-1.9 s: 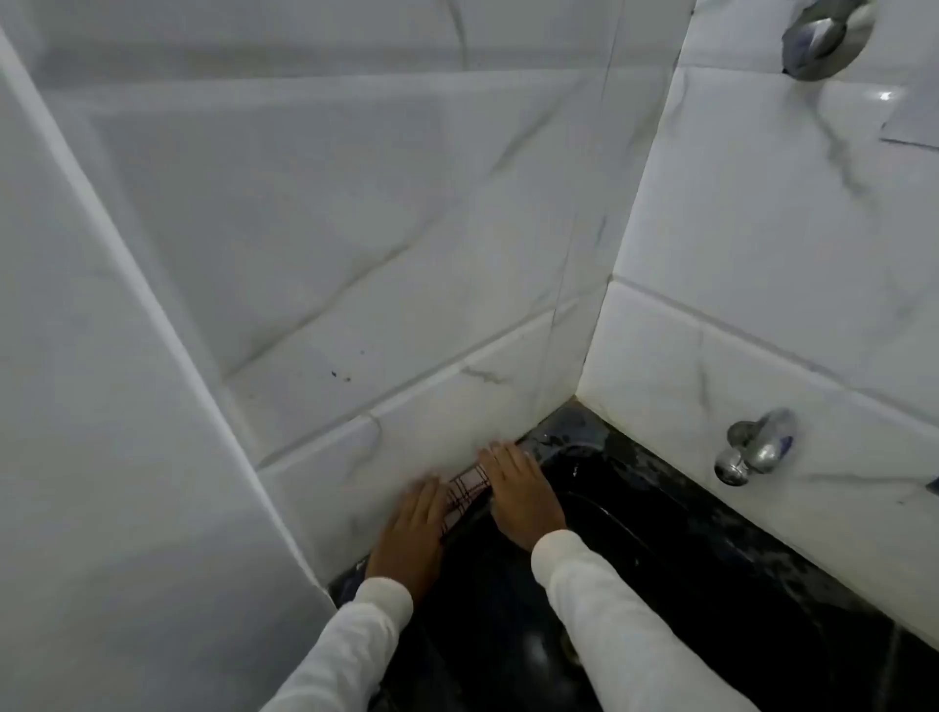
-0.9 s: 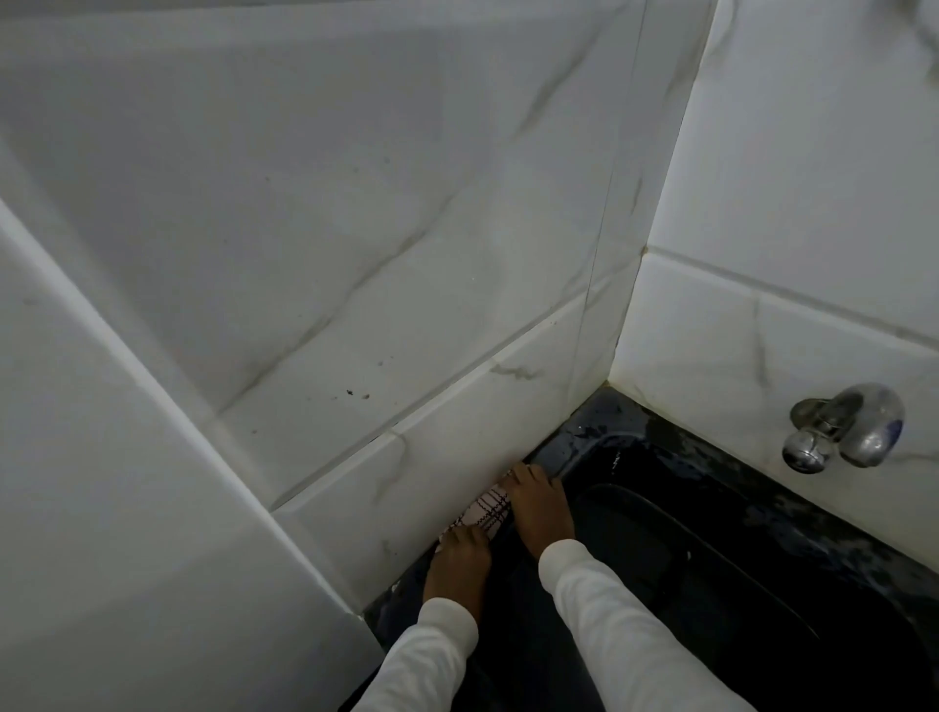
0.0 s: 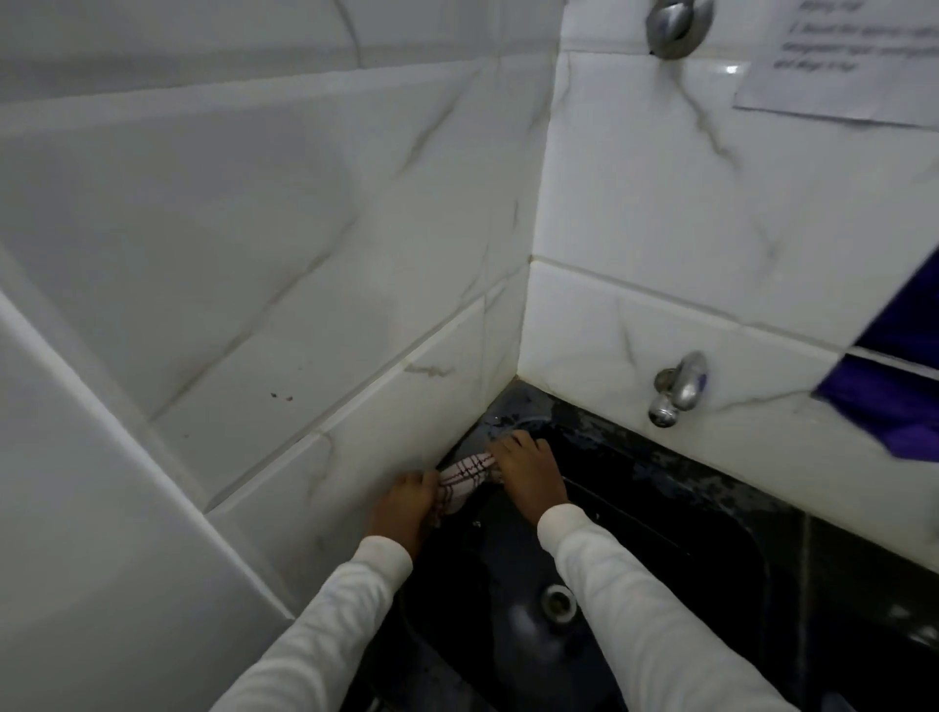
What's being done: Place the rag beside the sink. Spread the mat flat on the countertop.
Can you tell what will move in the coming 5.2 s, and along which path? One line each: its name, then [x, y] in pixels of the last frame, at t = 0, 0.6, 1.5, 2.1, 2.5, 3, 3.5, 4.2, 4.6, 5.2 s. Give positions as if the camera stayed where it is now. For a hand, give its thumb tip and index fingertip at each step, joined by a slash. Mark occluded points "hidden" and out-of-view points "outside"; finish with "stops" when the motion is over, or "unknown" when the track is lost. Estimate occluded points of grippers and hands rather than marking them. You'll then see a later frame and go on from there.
pink plaid rag: [465, 477] [693, 568] outside outside outside outside stops
left hand: [419, 549]/[423, 510] [638, 572]/[670, 544] outside outside outside outside/[878, 707] [892, 708]/[908, 708] [895, 659]/[914, 660] [870, 649]/[873, 644] outside/[836, 680]
right hand: [512, 492]/[499, 465] [754, 603]/[752, 569] outside outside outside outside outside outside outside outside

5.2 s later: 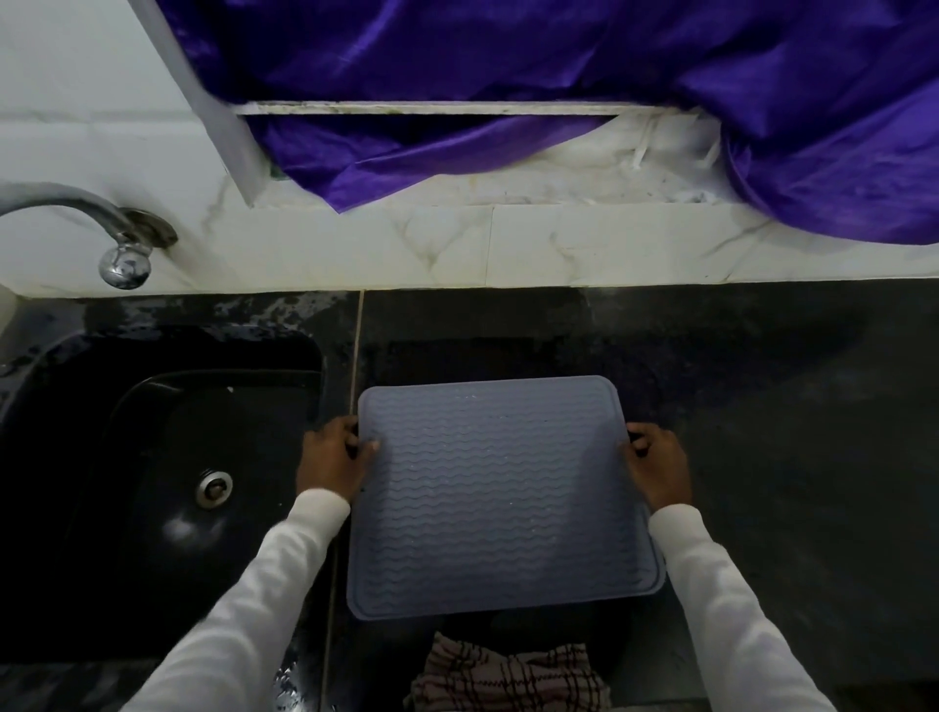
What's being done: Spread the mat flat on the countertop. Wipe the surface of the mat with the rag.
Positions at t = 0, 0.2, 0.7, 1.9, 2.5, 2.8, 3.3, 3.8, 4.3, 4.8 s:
pink plaid rag: [509, 680] [509, 680] [509, 680] [488, 672] [544, 548] [530, 533] [473, 452] [415, 425] [417, 432] [421, 435]
left hand: [380, 441]/[362, 426] [389, 500]/[360, 458] [378, 515]/[377, 485] [382, 571]/[370, 544] [384, 577]/[375, 542] [381, 566]/[369, 522] [377, 459]/[360, 414] [372, 437]/[371, 391] [371, 438]/[359, 396] [368, 437]/[359, 397]
right hand: [622, 447]/[624, 436] [625, 489]/[629, 499] [631, 487]/[632, 489] [471, 700]/[461, 663] [556, 527]/[521, 535] [531, 520]/[513, 512] [467, 433]/[485, 399] [392, 430]/[404, 385] [374, 420]/[380, 388] [375, 426]/[382, 388]

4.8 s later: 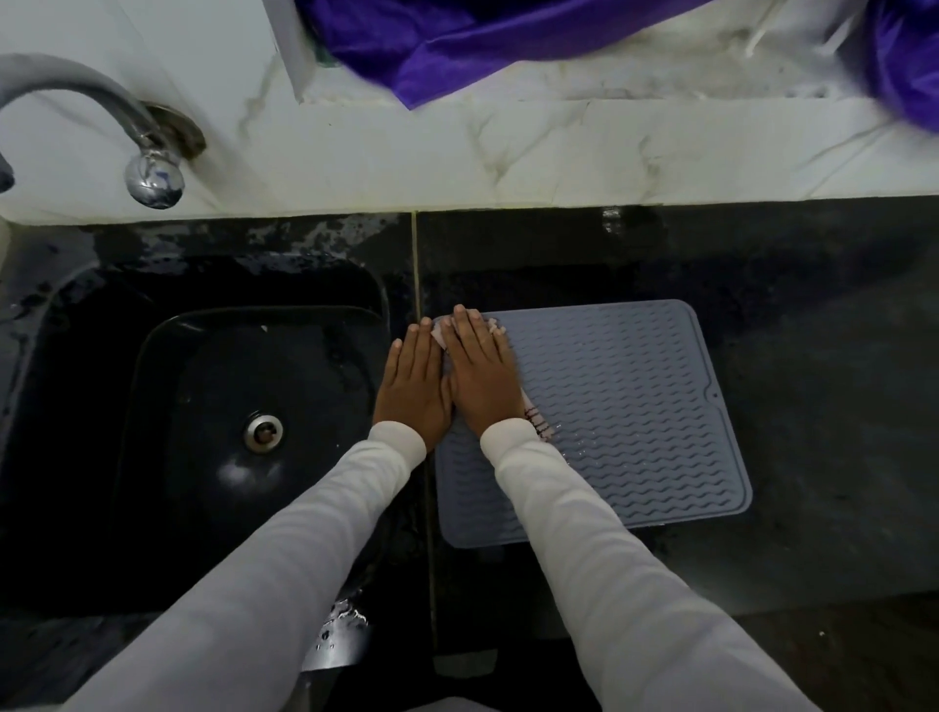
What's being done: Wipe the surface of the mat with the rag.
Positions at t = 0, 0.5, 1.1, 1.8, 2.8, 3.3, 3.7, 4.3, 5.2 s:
pink plaid rag: [490, 371] [498, 364] [534, 355] [600, 356] [576, 359] [684, 353] [697, 351] [471, 360] [621, 358]
left hand: [445, 375]/[430, 332] [456, 364]/[432, 328] [458, 366]/[428, 330] [462, 369]/[430, 333] [460, 367]/[431, 330] [462, 370]/[432, 330] [460, 369]/[431, 331] [458, 361]/[422, 329] [443, 369]/[420, 331]
right hand: [451, 363]/[454, 321] [464, 365]/[464, 319] [523, 355]/[507, 311] [600, 338]/[584, 301] [571, 353]/[548, 319] [690, 348]/[667, 316] [696, 338]/[684, 317] [434, 355]/[425, 326] [633, 357]/[596, 325]

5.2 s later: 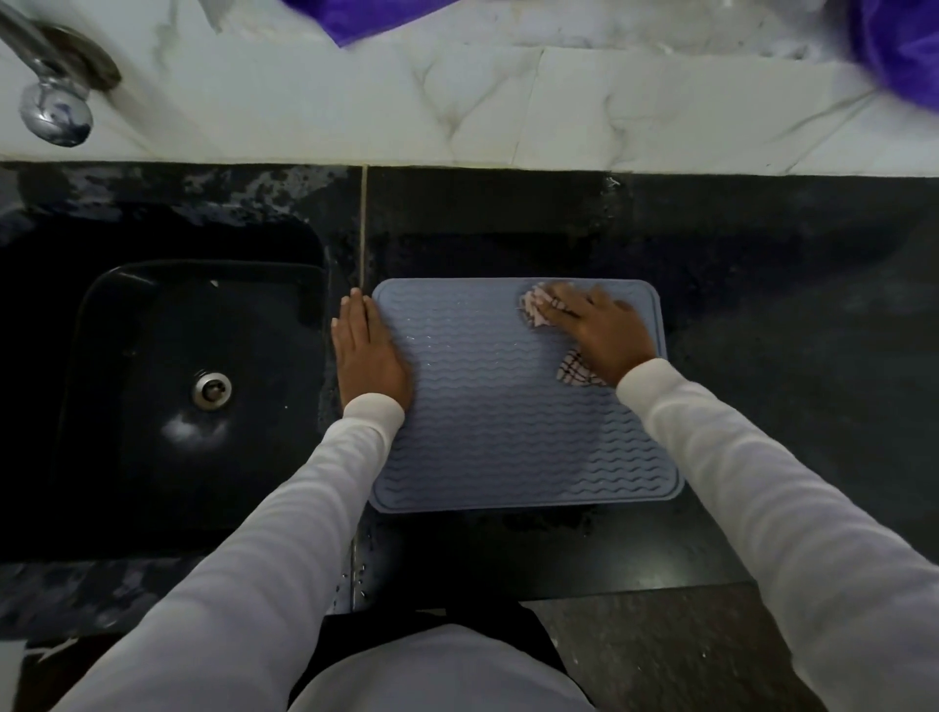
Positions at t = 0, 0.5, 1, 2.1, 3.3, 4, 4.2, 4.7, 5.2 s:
pink plaid rag: [568, 333] [662, 337] [492, 326] [542, 324] [435, 339] [463, 334] [518, 329] [642, 334] [470, 337]
left hand: [381, 335]/[358, 295] [383, 333]/[361, 297] [395, 336]/[370, 293] [393, 337]/[382, 297] [410, 341]/[382, 298] [393, 338]/[382, 295] stops
right hand: [579, 333]/[544, 298] [662, 365]/[648, 305] [493, 300]/[488, 278] [534, 346]/[530, 289] [443, 306]/[437, 299] [459, 327]/[459, 290] [527, 316]/[516, 287] [658, 314]/[654, 292] [477, 303]/[489, 268]

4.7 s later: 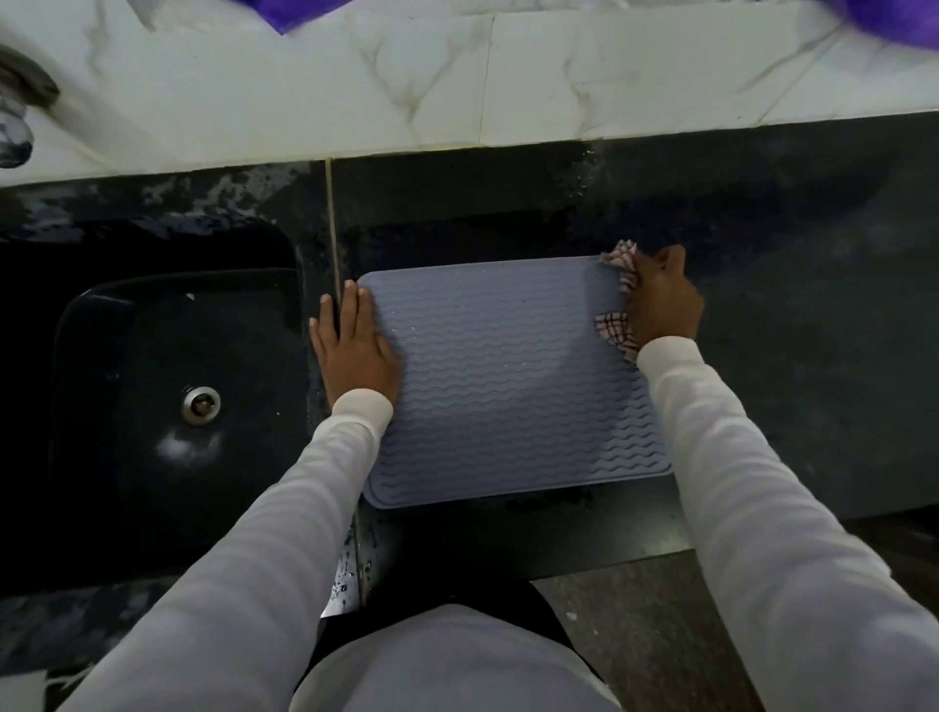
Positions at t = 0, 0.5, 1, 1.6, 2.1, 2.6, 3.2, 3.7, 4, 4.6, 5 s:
pink plaid rag: [627, 302] [451, 323] [382, 349] [378, 357] [419, 351] [572, 326] [648, 317] [543, 361] [386, 367] [519, 351] [646, 337]
left hand: [374, 329]/[360, 291] [373, 326]/[358, 292] [375, 324]/[360, 299] [358, 323]/[358, 294] [367, 330]/[353, 294] [372, 333]/[367, 293] [370, 335]/[366, 296] [366, 335]/[367, 299] [364, 345]/[364, 304] [363, 344]/[365, 299] [356, 346]/[364, 298]
right hand: [640, 281]/[635, 258] [454, 287]/[463, 250] [385, 329]/[385, 297] [364, 324]/[369, 288] [403, 353]/[396, 295] [563, 344]/[544, 281] [648, 334]/[645, 284] [555, 324]/[543, 302] [372, 348]/[374, 324] [522, 341]/[511, 319] [654, 332]/[643, 311]

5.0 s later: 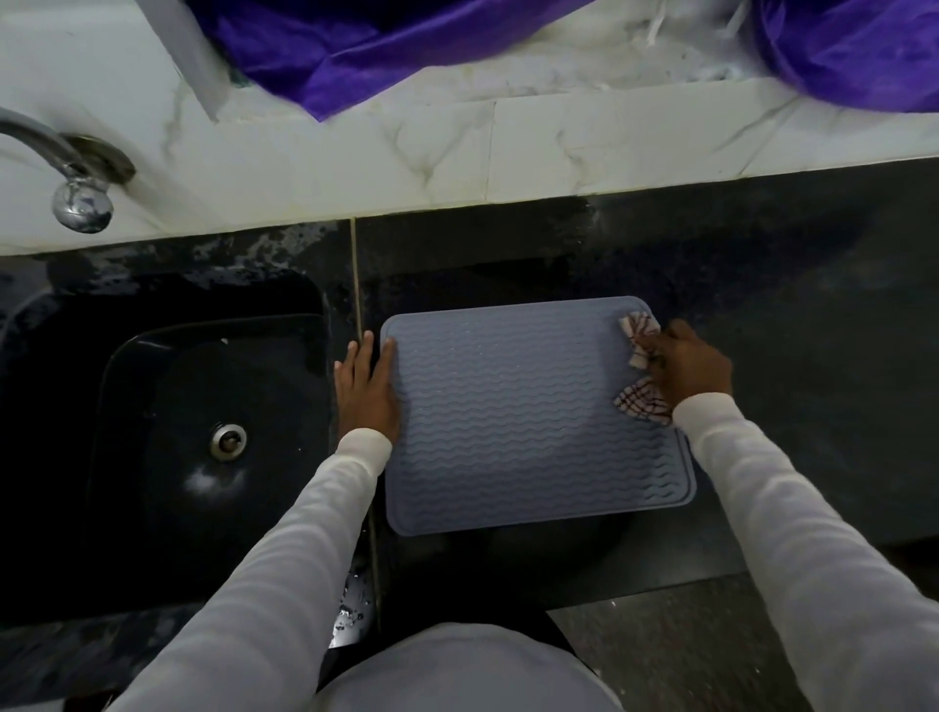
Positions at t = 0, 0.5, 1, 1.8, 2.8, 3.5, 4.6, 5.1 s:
pink plaid rag: [646, 368] [641, 366] [443, 407] [610, 391] [618, 385] [440, 418] [644, 388] [633, 389]
right hand: [653, 364]/[641, 345] [655, 361]/[643, 344] [440, 396]/[433, 369] [597, 383]/[609, 378] [617, 375]/[609, 356] [441, 405]/[428, 370] [651, 377]/[646, 354] [638, 376]/[633, 359]

